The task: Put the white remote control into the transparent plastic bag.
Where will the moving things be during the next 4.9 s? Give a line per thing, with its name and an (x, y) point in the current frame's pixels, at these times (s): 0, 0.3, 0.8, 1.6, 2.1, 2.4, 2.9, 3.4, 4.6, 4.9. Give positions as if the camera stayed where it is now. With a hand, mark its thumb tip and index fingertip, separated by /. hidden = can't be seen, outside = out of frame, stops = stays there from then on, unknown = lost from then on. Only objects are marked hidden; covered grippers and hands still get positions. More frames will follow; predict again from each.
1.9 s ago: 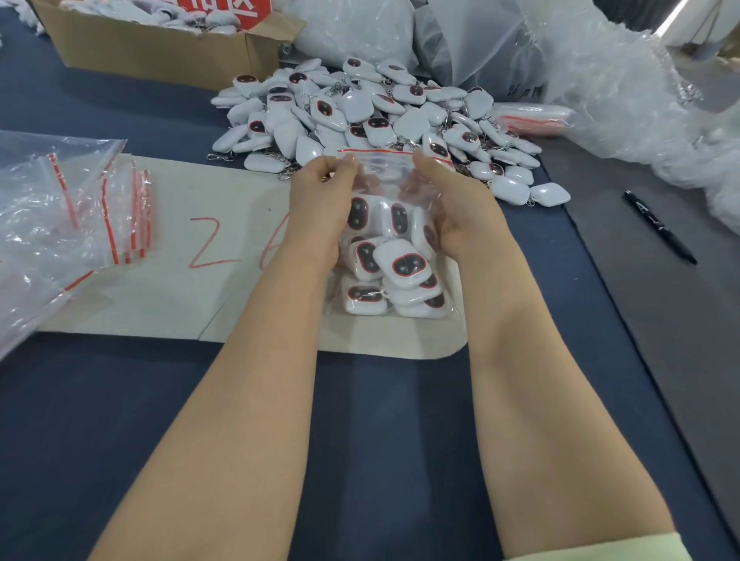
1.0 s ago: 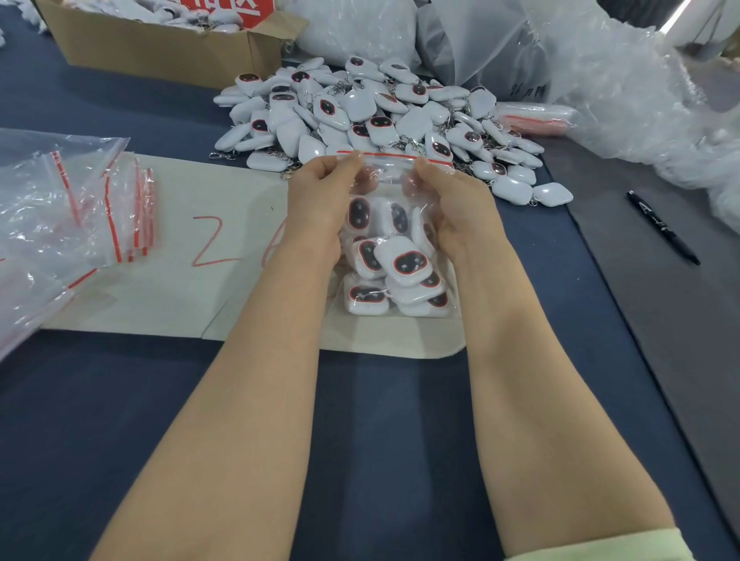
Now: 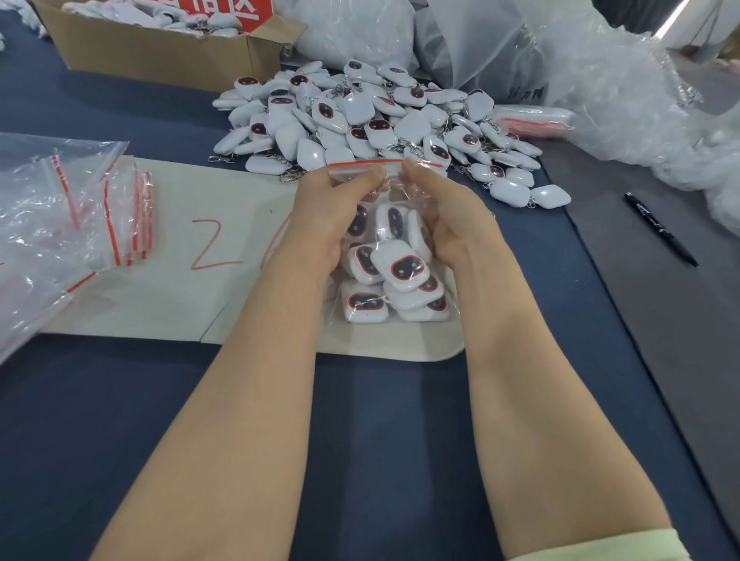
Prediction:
left hand: (383, 178)/(382, 176) (369, 174)/(372, 182) (361, 171)/(365, 180) (385, 180)/(379, 179) (372, 179)/(373, 183) (369, 181)/(369, 187) (379, 182)/(376, 180) (385, 184)/(379, 186) (348, 172)/(364, 185) (384, 176)/(382, 176)
right hand: (396, 168)/(395, 180) (397, 174)/(396, 178) (391, 177)/(390, 184) (386, 175)/(386, 186) (392, 174)/(390, 184) (388, 181)/(384, 190) (390, 172)/(388, 185) (385, 184)/(384, 195) (422, 174)/(404, 191) (379, 176)/(379, 190)

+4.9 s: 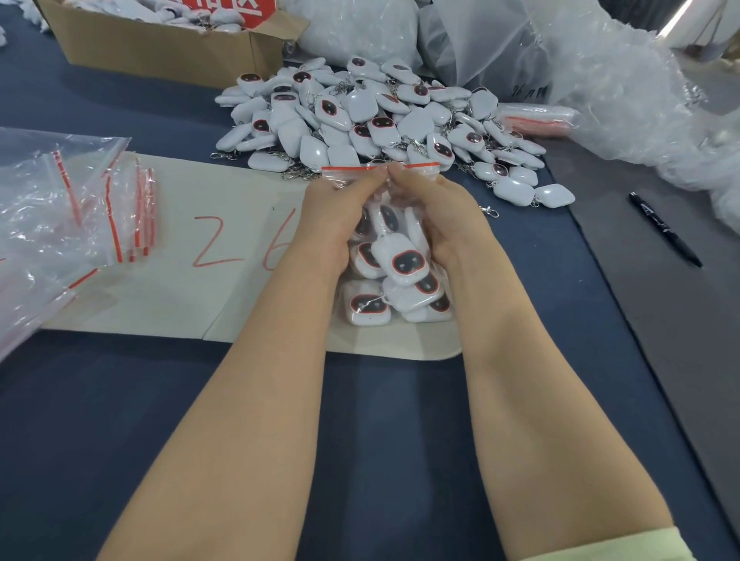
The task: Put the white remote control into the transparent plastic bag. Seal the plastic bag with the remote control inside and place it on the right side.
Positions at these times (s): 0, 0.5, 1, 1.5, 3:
clear zip bag filled with white remotes: (394, 248) (395, 247) (386, 245) (382, 243) (552, 240)
left hand: (387, 173)/(385, 174) (383, 187)/(370, 172) (356, 176)/(325, 165) (306, 175)/(296, 169) (541, 232)/(522, 235)
right hand: (383, 174)/(382, 188) (382, 184)/(382, 190) (395, 175)/(404, 186) (427, 166)/(398, 181) (593, 189)/(612, 185)

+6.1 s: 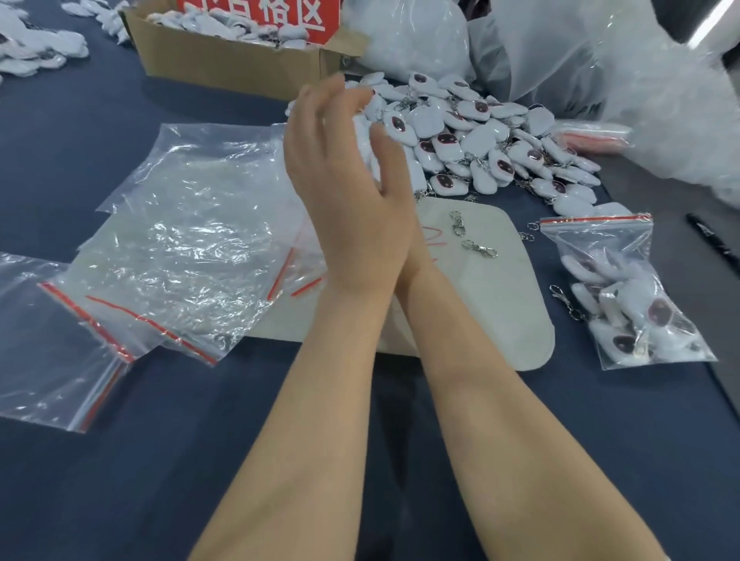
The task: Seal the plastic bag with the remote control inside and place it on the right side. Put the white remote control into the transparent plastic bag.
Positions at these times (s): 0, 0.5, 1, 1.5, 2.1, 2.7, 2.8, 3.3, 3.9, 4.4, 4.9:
clear zip bag with red strip: (335, 214) (365, 219) (308, 226) (354, 224) (351, 223) (350, 223) (351, 222) (334, 230) (335, 233) (343, 236) (344, 232)
white keychain remote: (449, 184) (449, 184) (449, 184) (449, 184) (449, 184) (449, 184) (449, 184) (449, 185) (437, 170) (450, 191) (445, 196)
left hand: (371, 128)/(366, 100) (461, 172)/(461, 151) (391, 131)/(372, 114) (433, 217)/(420, 215) (411, 203)/(414, 213) (361, 162)/(371, 144) (380, 160)/(378, 146) (362, 210)/(361, 179) (374, 203)/(365, 185) (390, 213)/(379, 189) (397, 210)/(385, 199)

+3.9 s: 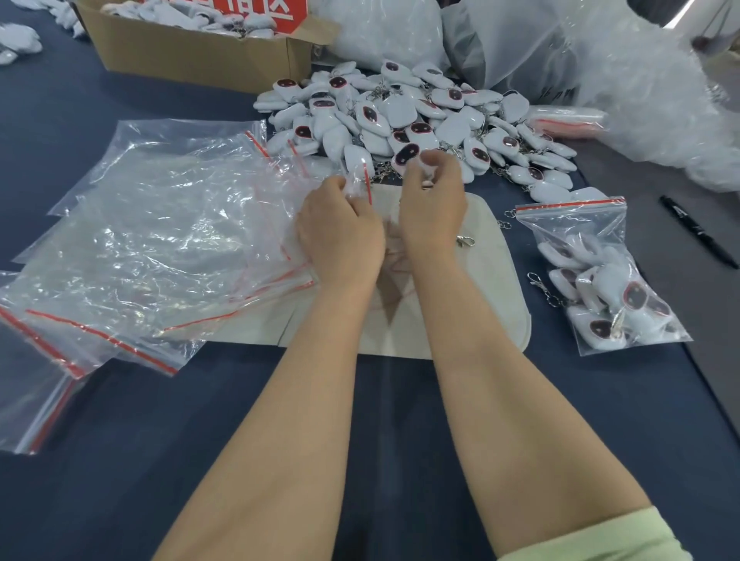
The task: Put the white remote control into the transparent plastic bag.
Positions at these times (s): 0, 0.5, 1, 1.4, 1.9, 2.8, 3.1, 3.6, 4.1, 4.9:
white keychain remote: (412, 160) (426, 181) (420, 187) (416, 187) (415, 190) (412, 191) (411, 190) (417, 190) (406, 171) (410, 201)
left hand: (345, 195)/(336, 177) (362, 206)/(351, 181) (371, 202)/(358, 192) (373, 199)/(360, 189) (371, 199)/(360, 187) (369, 197)/(362, 190) (369, 196)/(361, 187) (367, 195)/(361, 187) (361, 182)/(366, 194) (378, 194)/(370, 182)
right hand: (415, 160)/(421, 156) (418, 178)/(417, 176) (406, 180)/(405, 180) (403, 181)/(403, 179) (415, 184)/(407, 178) (396, 185)/(397, 184) (397, 185)/(395, 184) (412, 194)/(400, 186) (395, 175)/(402, 161) (434, 200)/(414, 184)

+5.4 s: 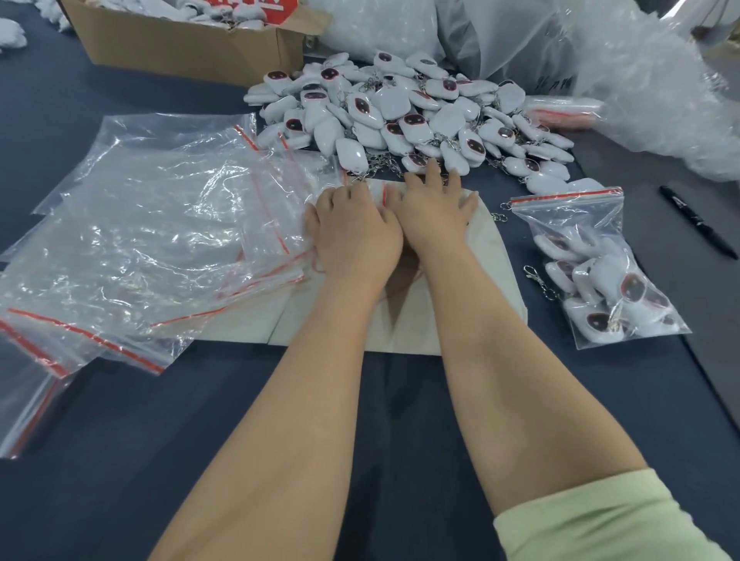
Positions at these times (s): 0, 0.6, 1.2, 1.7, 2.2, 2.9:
white keychain remote: (420, 164) (399, 191) (403, 204) (433, 161) (406, 173) (414, 171)
right hand: (393, 186)/(407, 177) (418, 184)/(423, 166) (387, 194)/(392, 187) (426, 159)/(426, 164) (385, 170)/(392, 172) (401, 180)/(396, 167)

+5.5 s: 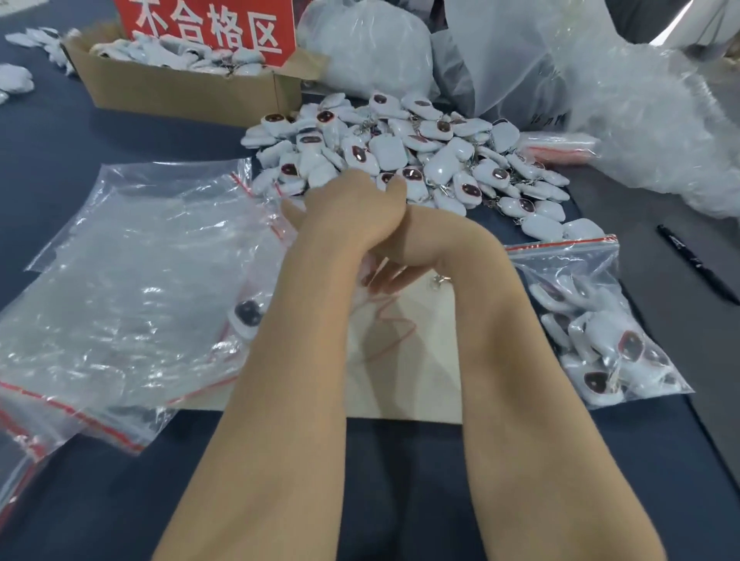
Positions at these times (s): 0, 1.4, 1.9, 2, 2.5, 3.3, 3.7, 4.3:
clear zip bag with red strip: (277, 266) (376, 317) (338, 294) (338, 295) (327, 297) stops
white keychain remote: hidden hidden hidden (397, 241) (394, 250) (395, 222) (384, 221) (411, 231)
left hand: (394, 173)/(364, 203) (381, 180)/(384, 180) (395, 241)/(392, 221) (383, 250)/(383, 222) (364, 250)/(363, 227) (375, 222)/(379, 210) (360, 224)/(367, 202) (369, 234)/(385, 222)
right hand: (365, 254)/(360, 265) (398, 172)/(390, 179) (437, 212)/(419, 200) (424, 237)/(402, 230) (393, 256)/(390, 231) (402, 212)/(411, 229) (383, 222)/(388, 230) (393, 228)/(405, 240)

